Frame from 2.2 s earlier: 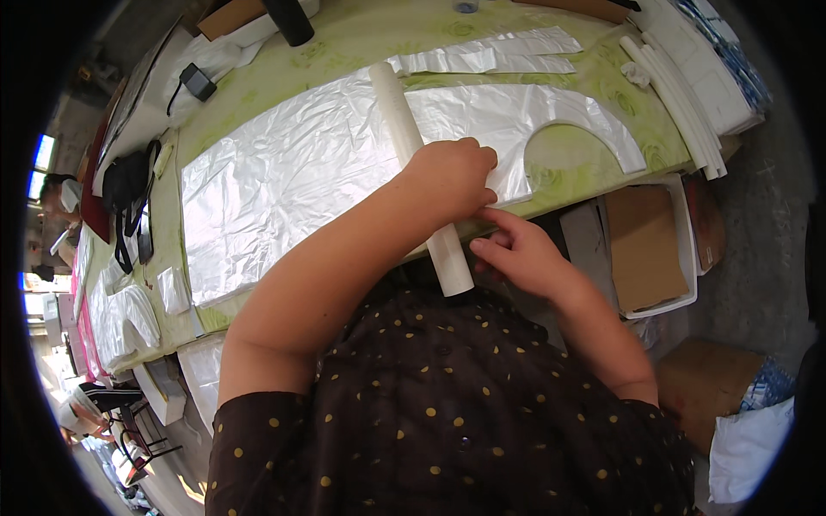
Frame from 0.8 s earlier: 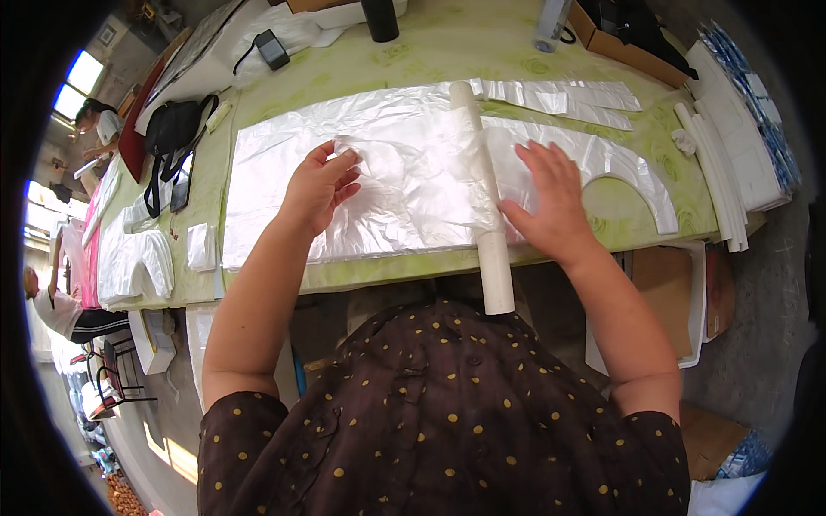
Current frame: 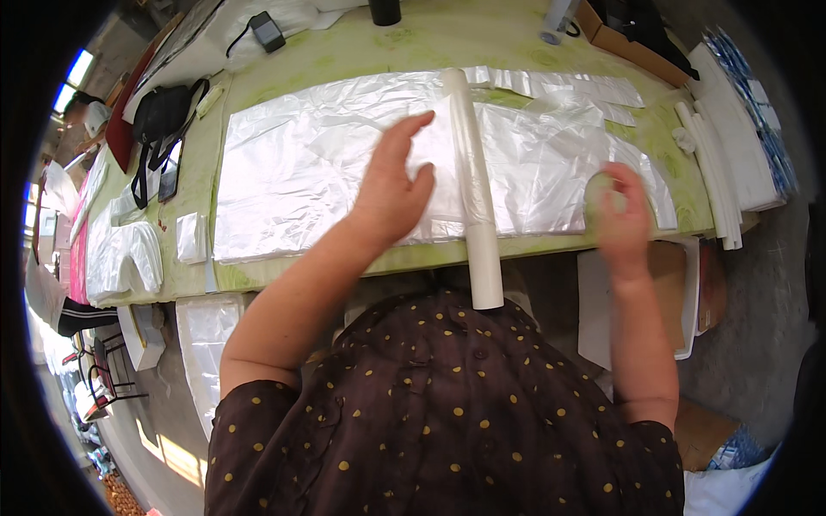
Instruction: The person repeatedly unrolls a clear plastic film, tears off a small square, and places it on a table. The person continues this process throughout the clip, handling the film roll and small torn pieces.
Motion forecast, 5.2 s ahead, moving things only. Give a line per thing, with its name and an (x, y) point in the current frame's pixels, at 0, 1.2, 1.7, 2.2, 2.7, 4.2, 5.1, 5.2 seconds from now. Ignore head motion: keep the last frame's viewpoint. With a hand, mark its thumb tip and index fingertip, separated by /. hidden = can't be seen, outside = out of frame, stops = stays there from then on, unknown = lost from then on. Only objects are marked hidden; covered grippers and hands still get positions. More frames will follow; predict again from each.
white rolling tube: (472, 183) (458, 176) (415, 180) (421, 180) (413, 185) (308, 186) (275, 193) (291, 195)
clear plastic bag: (419, 161) (373, 154) (359, 155) (390, 149) (384, 151) (303, 157) (267, 165) (283, 167)
left hand: (417, 167)/(417, 116) (471, 197)/(474, 168) (423, 212)/(433, 168) (421, 214)/(432, 172) (417, 213)/(426, 170) (348, 239)/(335, 191) (265, 198)/(246, 169) (283, 191)/(266, 162)
right hand: (604, 192)/(611, 165) (466, 269)/(459, 247) (442, 151)/(443, 116) (636, 129)/(660, 121) (514, 142)/(526, 105) (408, 311)/(395, 306) (424, 295)/(412, 259) (416, 299)/(402, 249)

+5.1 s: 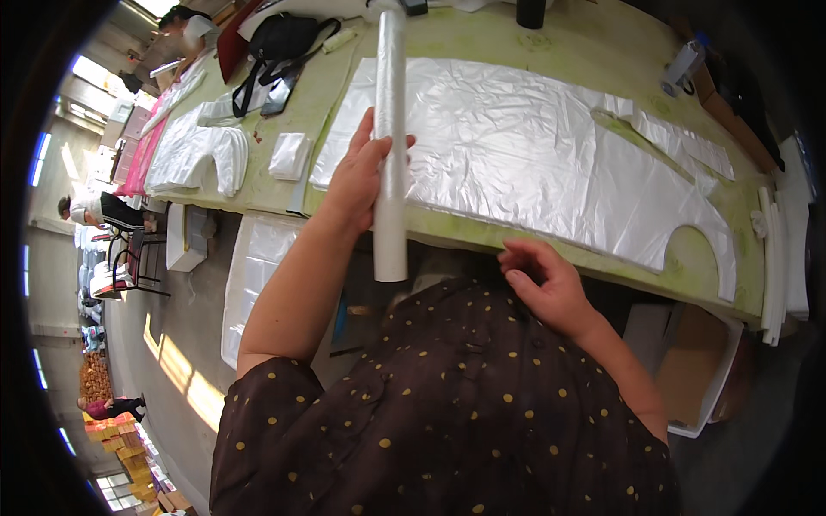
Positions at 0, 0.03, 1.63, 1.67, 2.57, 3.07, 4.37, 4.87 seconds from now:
white rolling tube: (390, 144) (406, 151) (553, 211) (554, 214) (597, 347) (620, 239) (605, 128) (605, 128)
clear plastic bag: (391, 116) (406, 123) (538, 183) (539, 184) (530, 189) (535, 179) (527, 174) (528, 197)
left hand: (382, 145)/(366, 114) (403, 143)/(387, 114) (517, 109)/(489, 85) (515, 110)/(492, 92) (498, 106)/(493, 104) (526, 279)/(556, 207) (511, 206)/(504, 148) (521, 245)/(541, 191)
right hand: (507, 282)/(507, 245) (500, 282)/(501, 233) (573, 318)/(583, 249) (573, 321)/(583, 252) (613, 427)/(618, 401) (649, 329)/(661, 298) (540, 189)/(546, 189) (546, 234)/(553, 204)

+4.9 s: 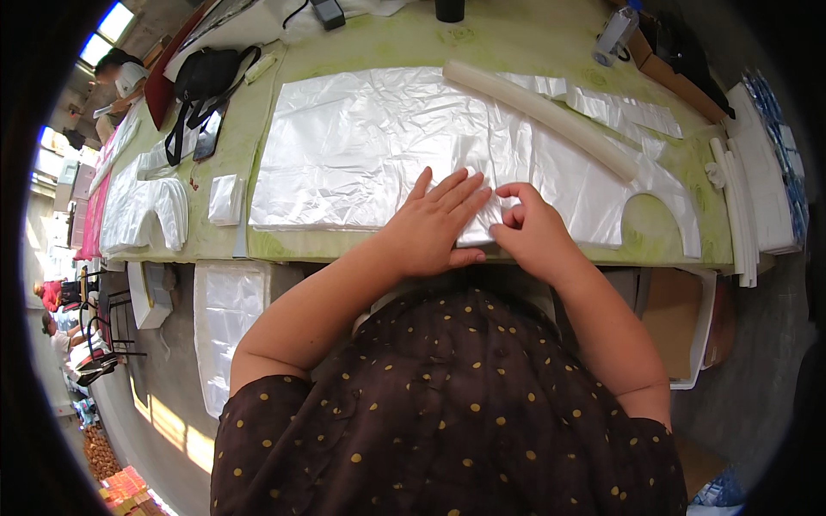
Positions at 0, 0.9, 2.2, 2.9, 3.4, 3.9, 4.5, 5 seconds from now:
white rolling tube: (546, 114) (546, 114) (546, 114) (546, 114) (546, 114) (547, 112) (529, 178) (527, 172)
clear plastic bag: (472, 196) (473, 193) (451, 278) (274, 201) (223, 191) (226, 193) stops
left hand: (472, 247)/(484, 188) (450, 206)/(443, 165) (452, 260)/(461, 256) (269, 197)/(273, 178) (234, 186)/(204, 170) (265, 171)/(223, 133) (541, 224)/(550, 178) (583, 229)/(584, 211)
right hand: (496, 231)/(499, 199) (489, 206)/(498, 205) (472, 264)/(472, 233) (470, 233)/(471, 223) (472, 242)/(473, 235) (607, 173)/(611, 145) (558, 265)/(582, 225) (595, 251)/(593, 240)

